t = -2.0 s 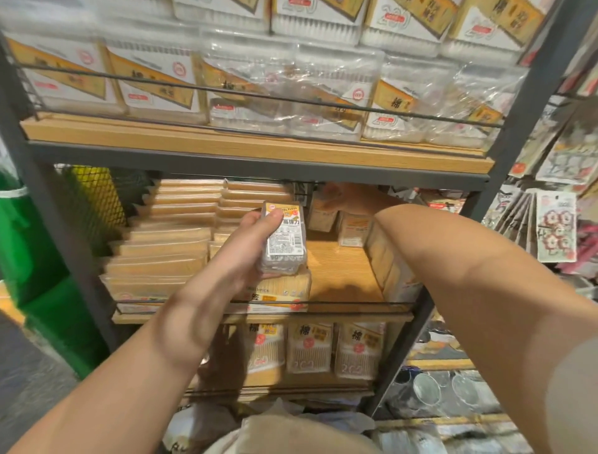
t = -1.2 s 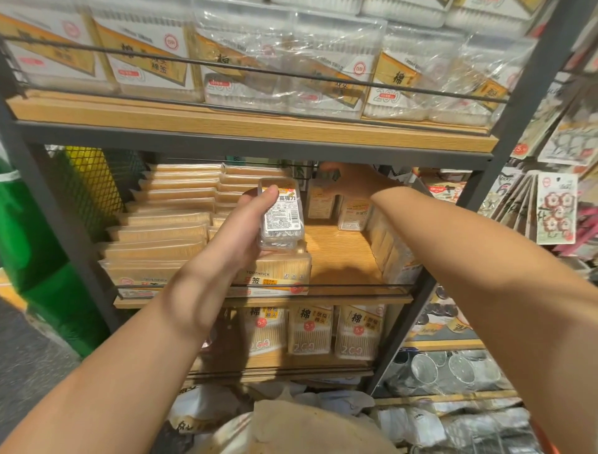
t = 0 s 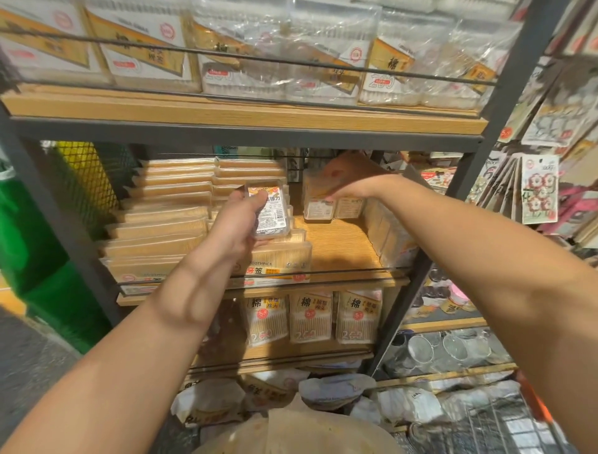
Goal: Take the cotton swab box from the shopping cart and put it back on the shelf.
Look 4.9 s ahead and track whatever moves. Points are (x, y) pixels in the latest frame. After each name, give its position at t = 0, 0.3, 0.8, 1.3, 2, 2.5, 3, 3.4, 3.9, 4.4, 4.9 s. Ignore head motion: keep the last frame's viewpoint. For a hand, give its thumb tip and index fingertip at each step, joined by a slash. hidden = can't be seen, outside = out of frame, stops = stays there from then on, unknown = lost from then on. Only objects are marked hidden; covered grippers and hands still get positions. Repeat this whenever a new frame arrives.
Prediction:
clear swab box with yellow label: (270, 212) (271, 212) (271, 212) (286, 218) (355, 204) (355, 212) (356, 210) (356, 210) hidden hidden hidden
left hand: (265, 196)/(261, 196) (267, 197)/(265, 197) (271, 196)/(266, 199) (287, 208)/(288, 200) (323, 210)/(318, 199) (323, 211)/(318, 203) (331, 226)/(330, 221) (442, 286)/(450, 291) outside outside outside
right hand: (320, 201)/(332, 178) (323, 203)/(324, 176) (323, 202)/(323, 180) (330, 197)/(334, 197) (364, 207)/(377, 197) (359, 211)/(367, 194) (360, 201)/(370, 188) (477, 304)/(478, 296) outside outside outside

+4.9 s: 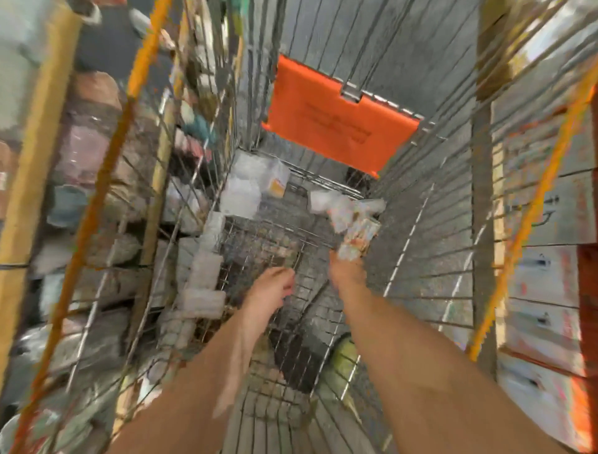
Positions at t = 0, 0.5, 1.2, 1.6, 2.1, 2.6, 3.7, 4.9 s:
clear swab box with yellow label: (349, 252) (333, 255) (276, 244) (276, 262) (255, 265) (244, 232) (216, 248) hidden
clear swab box with yellow label: (363, 231) (363, 231) (363, 231) (351, 236) (315, 232) (262, 236) (246, 257) hidden
clear swab box with yellow label: (341, 213) (341, 213) (341, 213) (341, 213) (341, 213) (341, 213) (291, 225) hidden
left hand: (292, 271)/(294, 272) (273, 268)/(274, 269) (277, 242)/(277, 234) (275, 255)/(273, 251) (248, 255)/(250, 255) (261, 229)/(251, 235) (248, 253)/(236, 250) unknown
right hand: (331, 250)/(344, 258) (313, 256)/(336, 264) (307, 242)/(287, 254) (349, 228)/(363, 206) (317, 228)/(323, 227) (271, 236)/(265, 246) (303, 209)/(271, 220) unknown

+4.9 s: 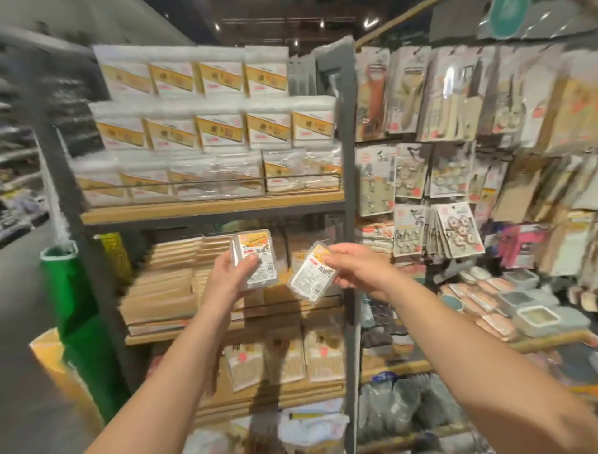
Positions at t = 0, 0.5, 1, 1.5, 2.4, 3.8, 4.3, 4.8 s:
clear swab box with yellow label: (237, 253) (207, 261) (232, 255) (245, 258) (254, 265) (297, 272) (306, 277) (306, 282)
clear swab box with yellow label: (257, 256) (224, 263) (249, 260) (263, 264) (293, 251) hidden (292, 272) (292, 272)
clear swab box with yellow label: (314, 272) (290, 250) (297, 263) (299, 264) hidden hidden hidden hidden
left hand: (261, 256)/(252, 252) (224, 253)/(222, 259) (247, 255)/(240, 254) (261, 260)/(257, 259) (251, 257)/(255, 259) (294, 267)/(287, 261) (278, 263)/(278, 263) (285, 270)/(288, 270)
right hand: (320, 261)/(315, 260) (295, 251)/(293, 236) (303, 264)/(300, 251) (304, 261)/(303, 253) (297, 248)/(299, 238) (299, 262)/(295, 252) (307, 276)/(304, 258) (307, 278)/(303, 260)

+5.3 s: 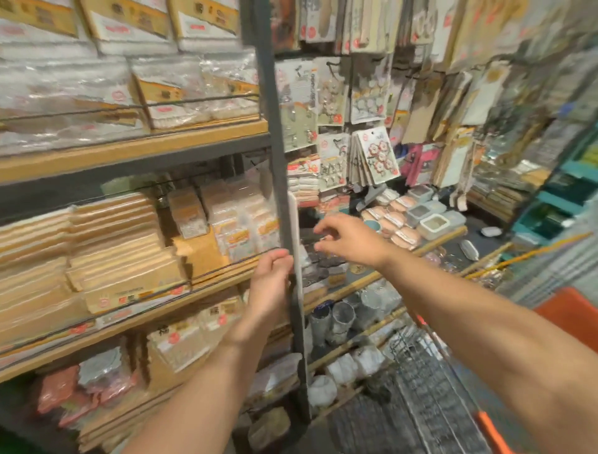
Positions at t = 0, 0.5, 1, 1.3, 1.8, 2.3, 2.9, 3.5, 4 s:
clear swab box with yellow label: hidden hidden (548, 371) (548, 371) (539, 382) (531, 361) (523, 383) (494, 365) (495, 356)
clear swab box with yellow label: hidden hidden hidden hidden hidden hidden (571, 408) (522, 368) (510, 365)
left hand: (288, 256)/(291, 254) (531, 315)/(533, 313) (538, 329)/(537, 332) (521, 342)/(511, 348) (530, 369)/(528, 376) (523, 354)/(518, 356) (523, 382)/(500, 373) (502, 370)/(491, 369) (499, 360)/(495, 360)
right hand: (314, 246)/(314, 236) (556, 335)/(561, 336) (574, 357)/(583, 359) (562, 360)/(567, 367) (537, 390)/(540, 380) (529, 354)/(523, 362) (569, 408)/(572, 407) (524, 356)/(519, 361) (510, 353)/(504, 361)

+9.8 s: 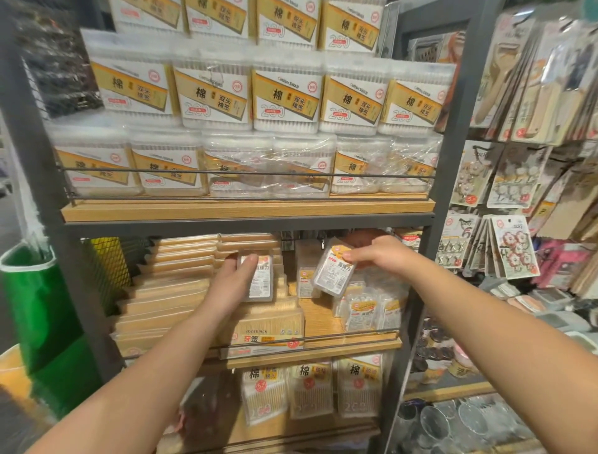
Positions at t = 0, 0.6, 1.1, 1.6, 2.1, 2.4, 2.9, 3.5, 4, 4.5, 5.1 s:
clear swab box with yellow label: (256, 277) (270, 269) (283, 275) (317, 280) (316, 297) (315, 297) (342, 324) hidden hidden hidden hidden
clear swab box with yellow label: (335, 268) (319, 282) (313, 291) hidden hidden hidden hidden hidden hidden hidden hidden
left hand: (255, 254)/(252, 262) (271, 256)/(267, 265) (282, 269)/(274, 261) (309, 267)/(306, 263) (302, 275)/(306, 272) (301, 278)/(306, 274) (475, 385)/(477, 386) outside outside outside outside
right hand: (341, 255)/(350, 259) (319, 277)/(331, 270) (311, 277)/(322, 260) (322, 265)/(318, 255) (320, 297)/(317, 278) (317, 296)/(319, 274) (512, 421)/(522, 408) outside outside outside outside

